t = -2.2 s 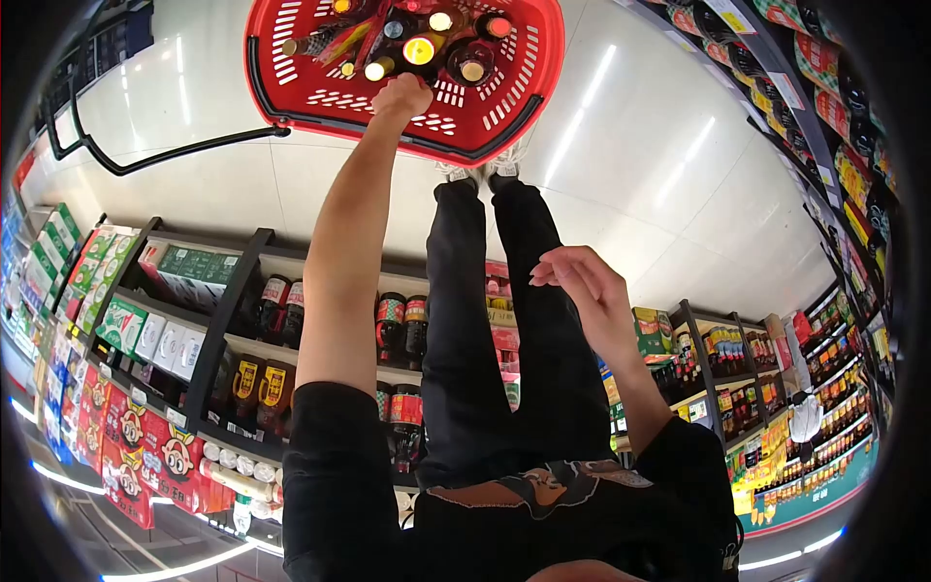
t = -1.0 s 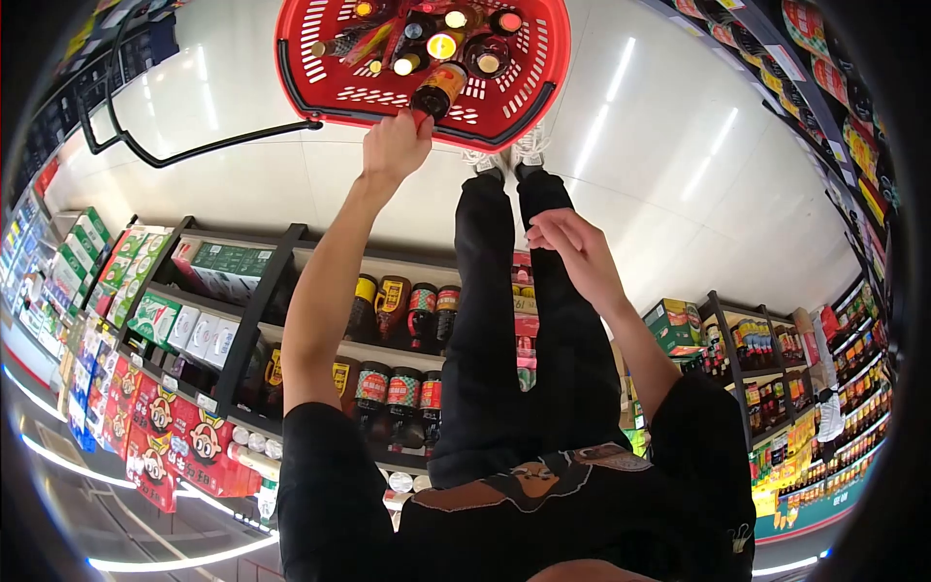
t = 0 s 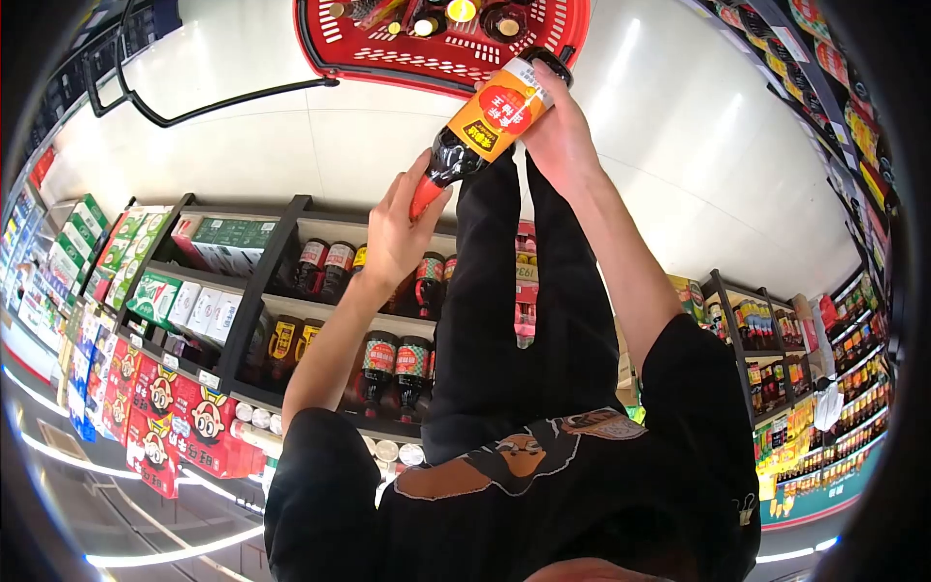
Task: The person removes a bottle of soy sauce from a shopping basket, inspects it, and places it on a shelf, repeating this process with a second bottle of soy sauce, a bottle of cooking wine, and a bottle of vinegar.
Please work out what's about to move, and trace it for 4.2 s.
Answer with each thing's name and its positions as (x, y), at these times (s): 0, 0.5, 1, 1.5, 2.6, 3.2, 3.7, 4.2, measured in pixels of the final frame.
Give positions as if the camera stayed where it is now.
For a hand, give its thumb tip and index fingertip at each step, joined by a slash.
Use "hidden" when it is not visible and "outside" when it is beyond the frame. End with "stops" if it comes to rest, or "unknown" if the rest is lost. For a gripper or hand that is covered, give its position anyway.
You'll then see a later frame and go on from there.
soy sauce bottle with orange label: (492, 121) (497, 176) (532, 551) outside (842, 464) hidden hidden hidden
left hand: (443, 192)/(426, 152) (355, 242)/(393, 212) outside/(324, 574) unknown
right hand: (543, 66)/(518, 63) (583, 134)/(547, 102) (688, 542)/(711, 467) (717, 546)/(678, 538) (836, 440)/(840, 431) unknown

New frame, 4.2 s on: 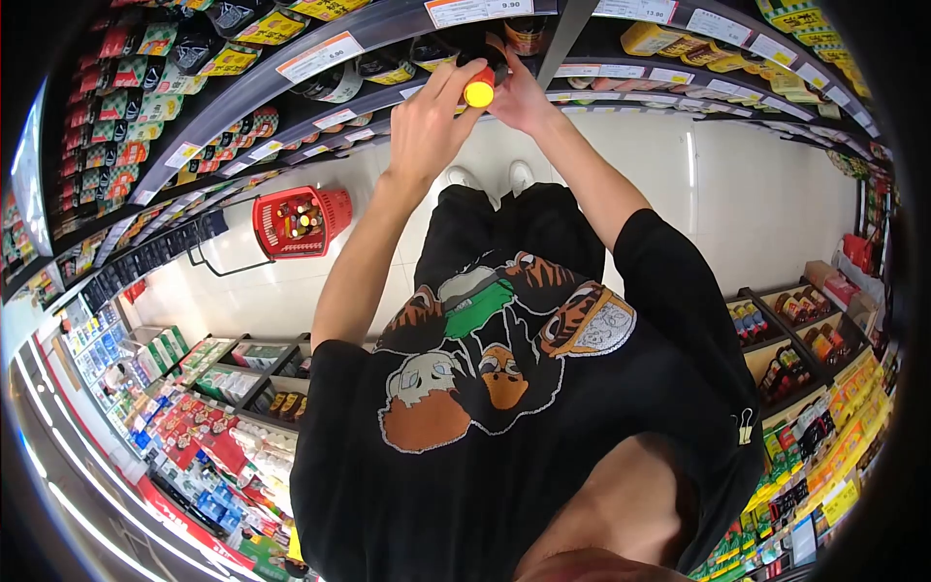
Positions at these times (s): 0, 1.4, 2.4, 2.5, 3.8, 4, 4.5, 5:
soy sauce bottle with orange label: (480, 73) (493, 45) (484, 42) (484, 42) hidden hidden hidden hidden
left hand: (485, 99)/(481, 67) (496, 24)/(476, 22) (464, 87)/(462, 85) (461, 148)/(463, 148) (274, 318)/(280, 317) (264, 314)/(268, 315) (269, 291)/(270, 290) (294, 246)/(296, 243)
right hand: (506, 48)/(471, 53) (505, 42)/(470, 54) (505, 74)/(473, 84) (497, 103)/(467, 115) (266, 285)/(270, 289) (250, 280)/(254, 284) (243, 273)/(247, 275) (274, 251)/(277, 253)

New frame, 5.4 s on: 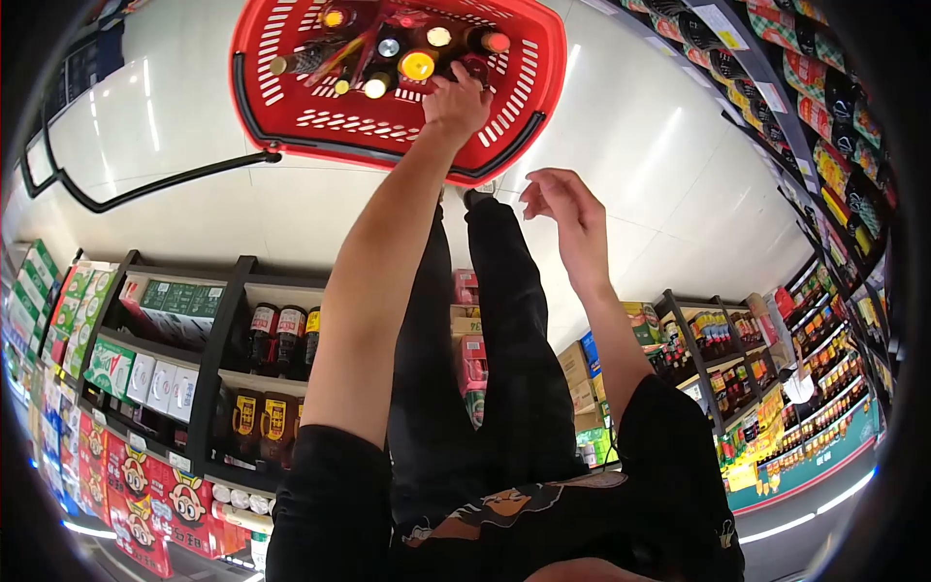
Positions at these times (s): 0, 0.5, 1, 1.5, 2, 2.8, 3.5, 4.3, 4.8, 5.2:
large soy sauce bottle with red handle: (465, 71) (463, 79) (460, 87) (466, 142) (447, 569) outside hidden hidden hidden hidden
left hand: (492, 94)/(453, 67) (486, 105)/(446, 67) (469, 114)/(448, 78) (446, 185)/(443, 129) outside unknown
right hand: (549, 179)/(530, 179) (568, 201)/(552, 198) (559, 209)/(541, 207) (535, 229)/(520, 225) (647, 448)/(555, 361) (708, 554)/(699, 552) unknown

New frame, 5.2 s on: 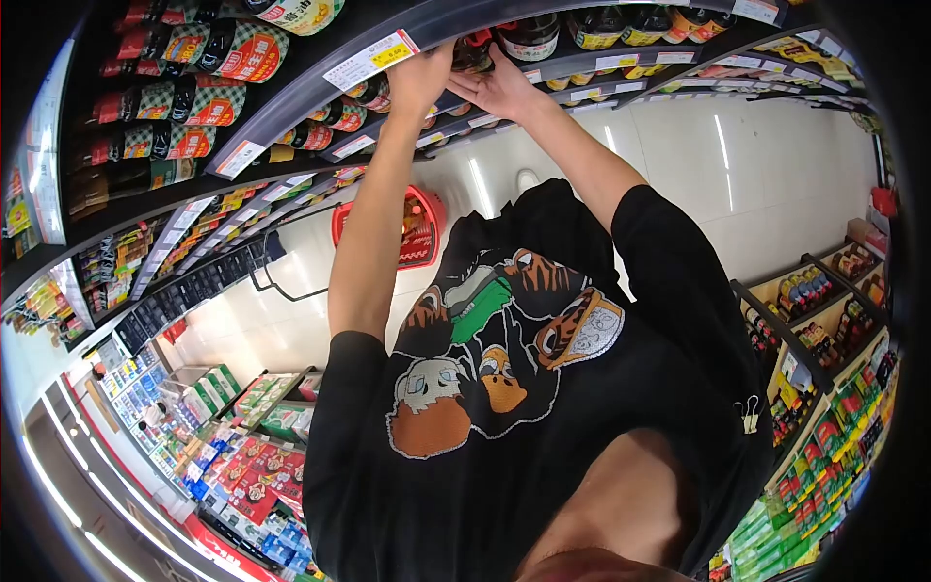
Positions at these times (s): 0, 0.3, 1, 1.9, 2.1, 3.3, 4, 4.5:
left hand: (457, 34)/(443, 15) (441, 20)/(435, 15) (438, 22)/(435, 20) (437, 52)/(433, 45) (457, 196)/(461, 189) (394, 320)/(397, 319) (386, 256)/(391, 255) (388, 237)/(398, 238)
right hand: (492, 41)/(453, 53) (489, 40)/(453, 58) (513, 21)/(551, 0) (522, 62)/(562, 23) (509, 163)/(522, 137) (376, 313)/(378, 312) (397, 238)/(402, 231) (401, 243)/(407, 237)

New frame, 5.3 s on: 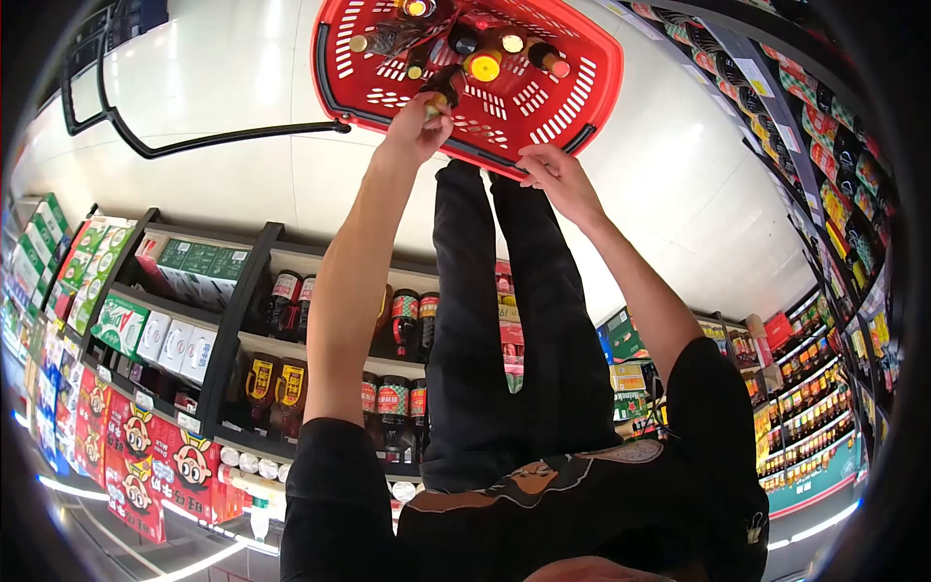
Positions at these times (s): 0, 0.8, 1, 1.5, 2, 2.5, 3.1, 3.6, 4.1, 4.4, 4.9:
cooking wine bottle with yellow label: (441, 90) (462, 148) (476, 171) (509, 309) outside hidden hidden outside outside (576, 426) (505, 165)
left hand: (431, 90)/(440, 98) (438, 262)/(415, 209) (428, 282)/(403, 221) (390, 372)/(399, 348) outside unknown
right hand: (526, 158)/(523, 154) (523, 55)/(488, 76) (514, 87)/(489, 95) (611, 225)/(576, 193) outside/(717, 567) outside unknown

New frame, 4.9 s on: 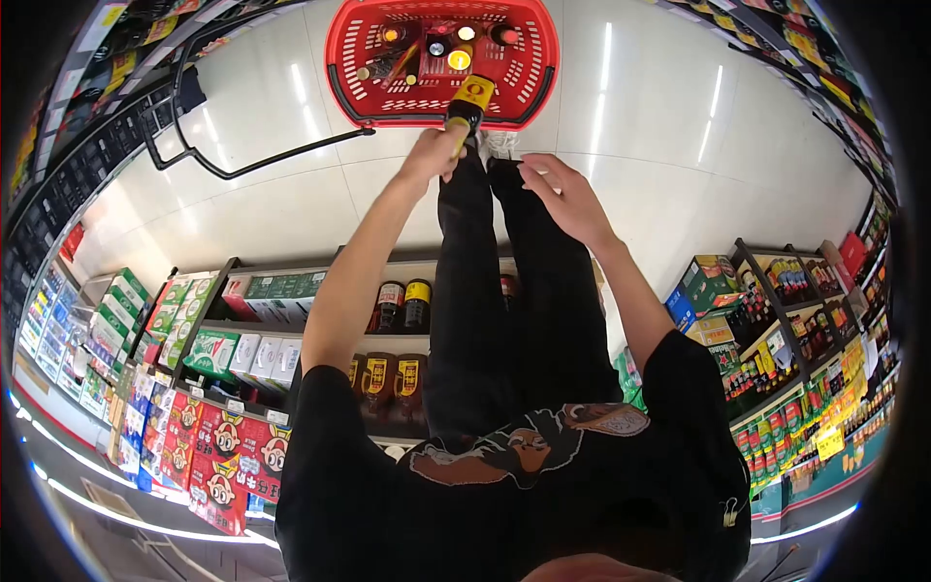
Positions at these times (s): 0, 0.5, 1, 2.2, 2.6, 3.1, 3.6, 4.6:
cooking wine bottle with yellow label: (468, 105) (451, 88) (443, 79) (433, 73) stops
vinegar bottle with red cap and cream label: (503, 35) (503, 35) (503, 35) (503, 35) (502, 33) (503, 36) (503, 65) (631, 576)
left hand: (469, 132)/(462, 151) (455, 92)/(456, 102) (447, 80)/(449, 93) (469, 114)/(465, 112) (478, 114)/(475, 112) (454, 104)/(453, 106) (464, 115)/(465, 110) (585, 476)/(601, 479)
right hand: (527, 173)/(527, 161) (530, 162)/(526, 158) (524, 155)/(523, 154) (504, 53)/(522, 46) (501, 43)/(515, 24) (504, 43)/(514, 31) (525, 80)/(534, 68) unknown

